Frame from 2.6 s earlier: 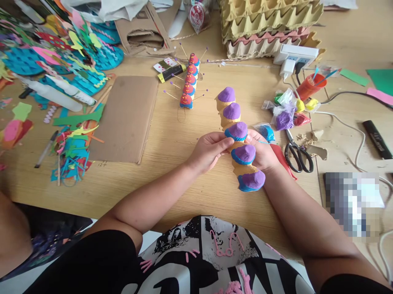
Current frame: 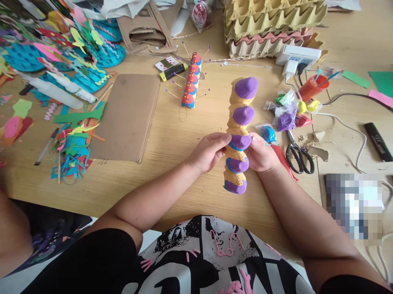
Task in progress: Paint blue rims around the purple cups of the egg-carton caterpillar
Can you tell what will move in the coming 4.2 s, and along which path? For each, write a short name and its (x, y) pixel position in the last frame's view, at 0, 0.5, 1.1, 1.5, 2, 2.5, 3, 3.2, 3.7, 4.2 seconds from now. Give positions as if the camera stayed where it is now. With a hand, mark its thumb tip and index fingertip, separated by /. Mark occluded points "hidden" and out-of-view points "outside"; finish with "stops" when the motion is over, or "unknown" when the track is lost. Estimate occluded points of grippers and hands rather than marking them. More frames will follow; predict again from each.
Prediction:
egg-carton strip with purple cups: (239, 141) (235, 143) (235, 140) (240, 136) (239, 133) (238, 133) (244, 132) (241, 132) (240, 133) (232, 134)
thin blue paintbrush: hidden hidden hidden hidden hidden (254, 142) (262, 143) (260, 143) (257, 143) (255, 142)
left hand: (230, 132)/(232, 142) (229, 131)/(229, 143) (230, 126)/(228, 141) (235, 133)/(236, 137) (235, 134)/(235, 137) (236, 136)/(236, 137) (235, 135)/(236, 140) (237, 138)/(237, 140) (238, 138)/(235, 141) (223, 117)/(232, 135)
right hand: (251, 136)/(241, 142) (247, 138)/(236, 143) (244, 133)/(233, 137) (252, 125)/(234, 132) (248, 133)/(238, 137) (245, 137)/(239, 139) (250, 136)/(244, 140) (249, 137)/(243, 140) (247, 137)/(240, 139) (244, 138)/(236, 138)

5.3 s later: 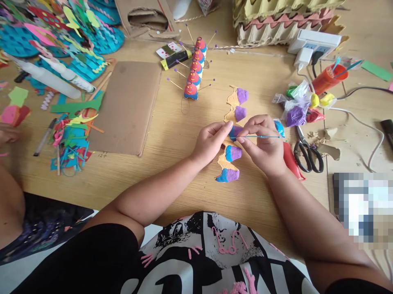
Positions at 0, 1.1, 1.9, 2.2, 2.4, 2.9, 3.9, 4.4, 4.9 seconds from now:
left hand: (234, 119)/(235, 132) (235, 121)/(234, 135) (235, 122)/(232, 138) (237, 121)/(229, 139) stops

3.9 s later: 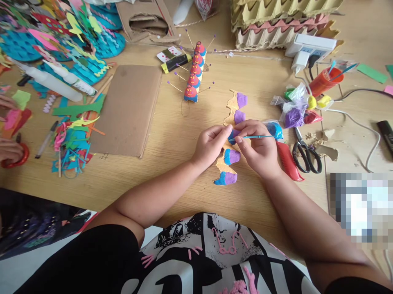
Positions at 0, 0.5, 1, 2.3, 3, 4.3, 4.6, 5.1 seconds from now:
egg-carton strip with purple cups: (233, 136) (233, 136) (234, 136) (234, 136) (233, 136) (234, 135) (233, 128) (233, 127)
thin blue paintbrush: (254, 136) (254, 137) (255, 136) (254, 137) (254, 139) (256, 137) (263, 136) (260, 138)
left hand: (234, 124)/(225, 141) (235, 124)/(227, 141) (234, 124)/(227, 142) (236, 124)/(224, 144) (234, 123)/(226, 142) (233, 120)/(231, 137) (224, 109)/(236, 124) (219, 113)/(238, 124)
right hand: (235, 138)/(237, 140) (235, 138)/(238, 140) (236, 137)/(238, 140) (235, 138)/(238, 140) (234, 140)/(237, 141) (239, 137)/(241, 139) (244, 134)/(246, 135) (239, 137)/(242, 138)

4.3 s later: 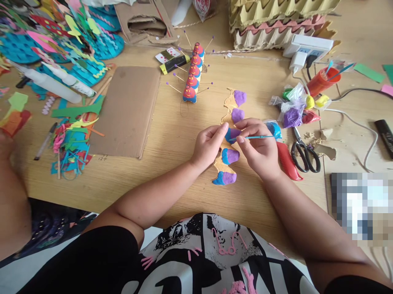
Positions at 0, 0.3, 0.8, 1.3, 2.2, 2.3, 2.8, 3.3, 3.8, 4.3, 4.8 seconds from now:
thin blue paintbrush: (254, 137) (261, 136) (259, 138) (258, 140) (259, 141) (259, 140) (258, 140) (260, 138) (260, 138) stops
left hand: (231, 120)/(230, 137) (222, 109)/(234, 124) (218, 114)/(237, 124) (219, 118)/(232, 117) (221, 118)/(232, 121) (222, 117)/(233, 121) (222, 118)/(234, 124) (222, 118)/(235, 122) (226, 119)/(237, 115) (224, 119)/(236, 117) (224, 120)/(234, 126)
right hand: (237, 137)/(239, 139) (242, 134)/(245, 135) (238, 137)/(241, 138) (237, 139)/(242, 141) (239, 139)/(245, 143) (238, 139)/(245, 143) (236, 139)/(245, 143) (238, 139)/(245, 142) (238, 139)/(246, 142) (241, 138)/(248, 142) (243, 136)/(249, 141)

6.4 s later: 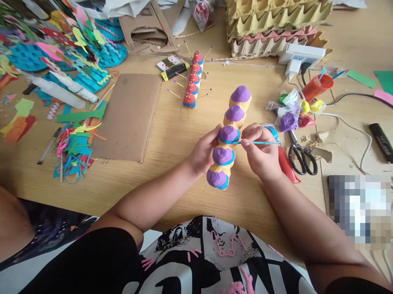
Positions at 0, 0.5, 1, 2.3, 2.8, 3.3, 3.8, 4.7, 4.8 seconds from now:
egg-carton strip with purple cups: (229, 135) (229, 135) (230, 138) (240, 130) (242, 132) (244, 129) stops
thin blue paintbrush: (259, 143) (255, 128) (257, 127) (262, 128) (262, 132) (272, 140) (270, 144) stops
left hand: (221, 124)/(232, 127) (223, 126)/(229, 134) (225, 128)/(231, 138) (233, 120)/(241, 128) (236, 118)/(248, 126) (235, 117)/(246, 126) (242, 116)/(243, 131) stops
right hand: (241, 141)/(248, 145) (261, 125)/(262, 131) (260, 123)/(262, 130) (267, 126)/(265, 133) (269, 131)/(267, 137) (260, 136)/(261, 141) (254, 139)/(256, 145) stops

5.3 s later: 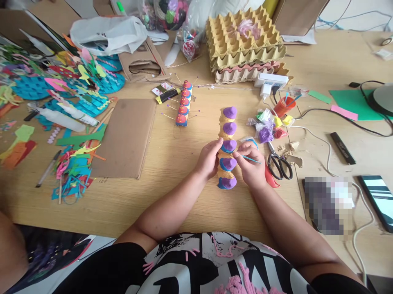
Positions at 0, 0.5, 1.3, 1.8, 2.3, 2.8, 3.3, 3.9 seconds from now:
thin blue paintbrush: (247, 158) (247, 157) (239, 148) (244, 144) (245, 147) stops
left hand: (224, 135)/(224, 148) (224, 135)/(225, 148) (217, 137)/(225, 145) (217, 135)/(224, 143) (223, 137)/(232, 144) (223, 138)/(233, 144) (220, 139)/(230, 143) (220, 137)/(230, 144)
right hand: (233, 152)/(237, 159) (233, 153)/(238, 159) (246, 147)/(246, 152) (249, 145)/(249, 147) stops

